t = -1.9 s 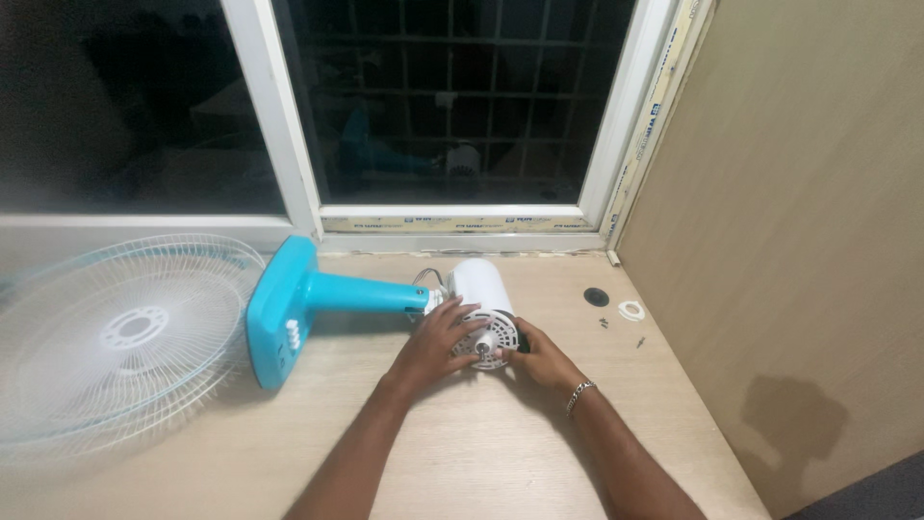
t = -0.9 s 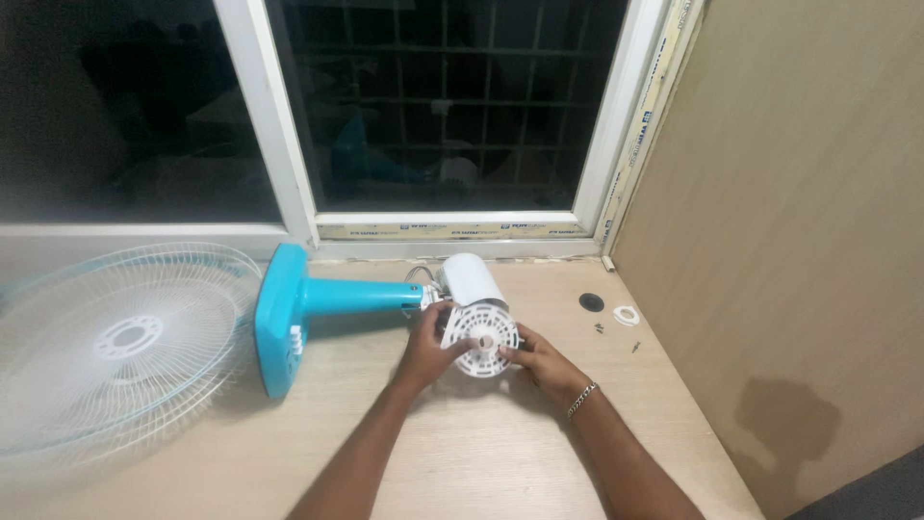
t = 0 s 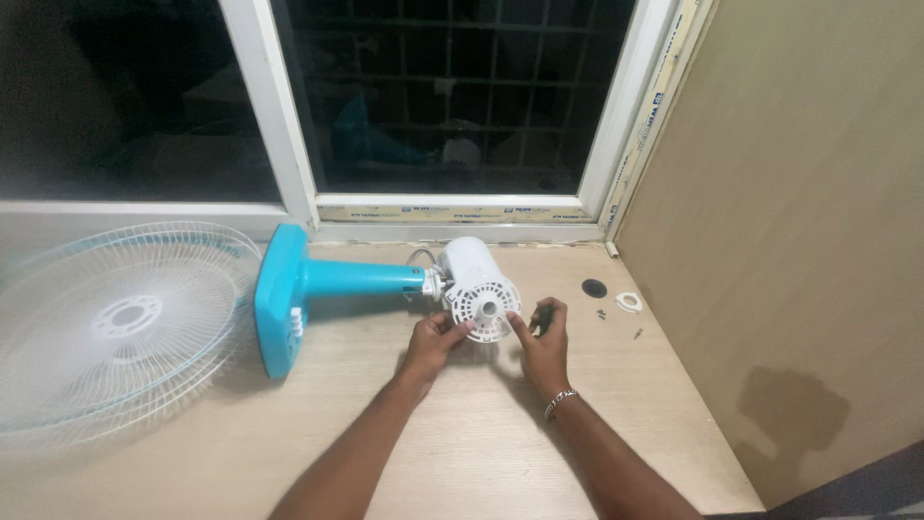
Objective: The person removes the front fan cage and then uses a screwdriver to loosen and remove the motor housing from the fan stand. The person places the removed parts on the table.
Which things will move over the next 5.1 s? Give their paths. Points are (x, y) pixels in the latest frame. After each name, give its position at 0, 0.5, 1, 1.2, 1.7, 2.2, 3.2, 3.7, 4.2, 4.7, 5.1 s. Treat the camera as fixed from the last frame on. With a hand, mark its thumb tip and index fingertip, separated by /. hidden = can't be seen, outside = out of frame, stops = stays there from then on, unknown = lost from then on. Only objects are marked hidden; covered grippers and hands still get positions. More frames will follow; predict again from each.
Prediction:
round white perforated motor cover: (484, 309) (492, 306) (496, 303) (496, 303) (481, 303) (483, 302) (497, 312) (537, 286) (591, 282) (557, 306) (549, 305)
green and black screwdriver: (543, 316) (505, 344) (512, 336) (511, 334) (596, 303) (627, 308) (562, 319) (585, 312) (621, 309) (582, 330) (578, 324)
left hand: (472, 325)/(473, 317) (477, 330)/(477, 324) (483, 336)/(485, 326) (482, 338)/(486, 329) (467, 324)/(468, 316) (467, 323)/(467, 314) (470, 324)/(471, 308) (477, 329)/(472, 308) (491, 353)/(493, 315) (481, 342)/(484, 330) (476, 342)/(481, 333)
right hand: (506, 319)/(531, 305) (487, 339)/(488, 321) (491, 335)/(498, 324) (492, 334)/(500, 327) (576, 321)/(584, 310) (612, 313)/(619, 310) (538, 313)/(534, 300) (560, 309)/(558, 303) (606, 305)/(605, 286) (559, 334)/(564, 321) (562, 331)/(569, 315)

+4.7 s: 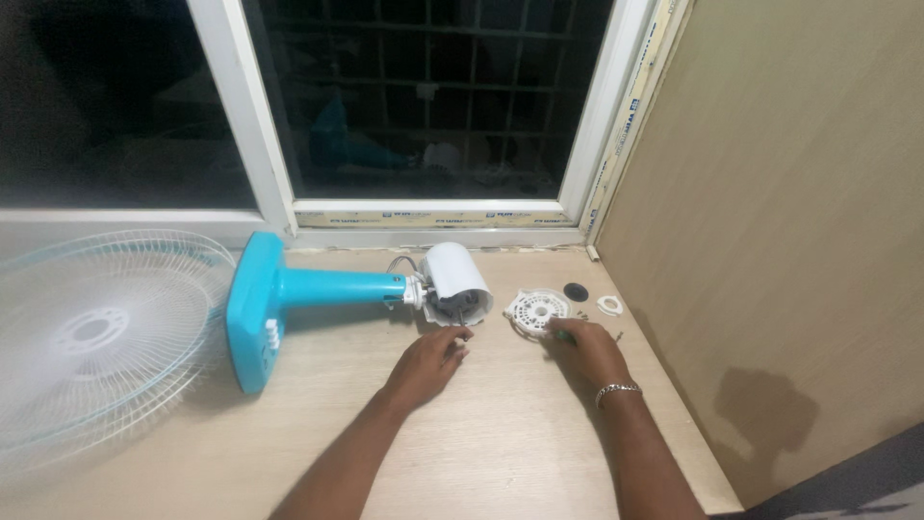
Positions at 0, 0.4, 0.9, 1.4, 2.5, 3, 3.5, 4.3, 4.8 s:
round white perforated motor cover: (539, 312) (531, 311) (474, 332) (237, 227) (168, 341) (152, 369) (145, 367) stops
white cylindrical motor housing: (456, 277) (456, 277) (456, 277) (456, 277) (456, 277) (456, 277) (456, 277) (456, 277) (466, 312)
green and black screwdriver: (563, 335) (560, 329) (537, 345) (539, 336) (356, 346) (310, 335) (475, 270) (504, 326) (507, 345)
left hand: (464, 351)/(466, 338) (459, 350)/(464, 341) (457, 348)/(453, 315) (225, 260)/(203, 257) (147, 373)/(161, 349) (144, 352)/(153, 323) (376, 342)/(380, 316) (398, 291)/(412, 295) (402, 294)/(416, 306)
right hand: (541, 340)/(545, 327) (544, 337)/(550, 321) (520, 343)/(510, 329) (515, 331)/(513, 332) (330, 359)/(327, 347) (294, 345)/(291, 335) (450, 275)/(461, 269) (493, 331)/(488, 293) (504, 301)/(498, 306)

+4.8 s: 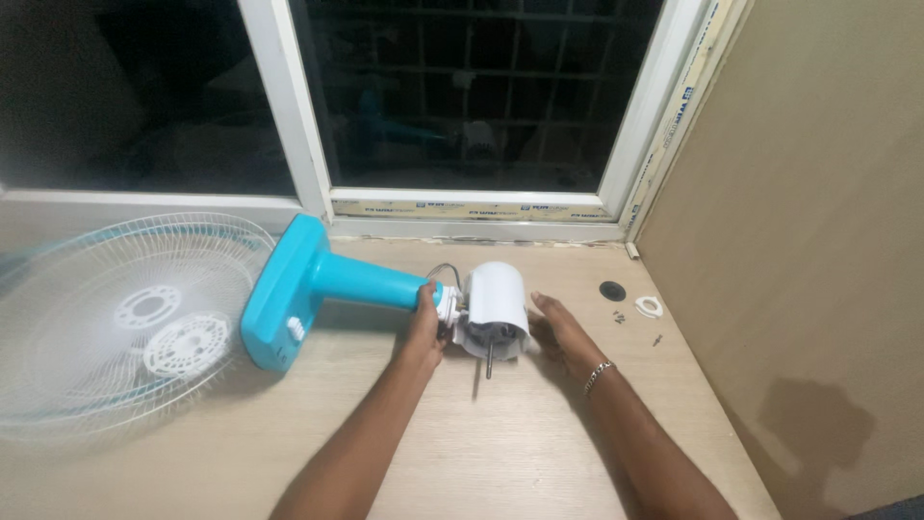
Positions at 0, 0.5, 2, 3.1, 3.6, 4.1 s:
white cylindrical motor housing: (495, 303) (494, 304) (489, 326) (605, 266) (600, 263) (572, 262)
turquoise fan stand with motor: (349, 280) (345, 275) (372, 230) (379, 231) (402, 237) (412, 238)
green and black screwdriver: (537, 338) (540, 357) hidden hidden hidden hidden
left hand: (432, 282)/(446, 295) (420, 275)/(447, 283) (412, 245)/(442, 265) (422, 246)/(455, 260) (458, 255)/(483, 262) (471, 260)/(487, 273)
right hand: (535, 293)/(529, 298) (522, 293)/(509, 299) (516, 344)/(527, 290) (623, 291)/(651, 250) (622, 290)/(647, 255) (598, 293)/(619, 256)

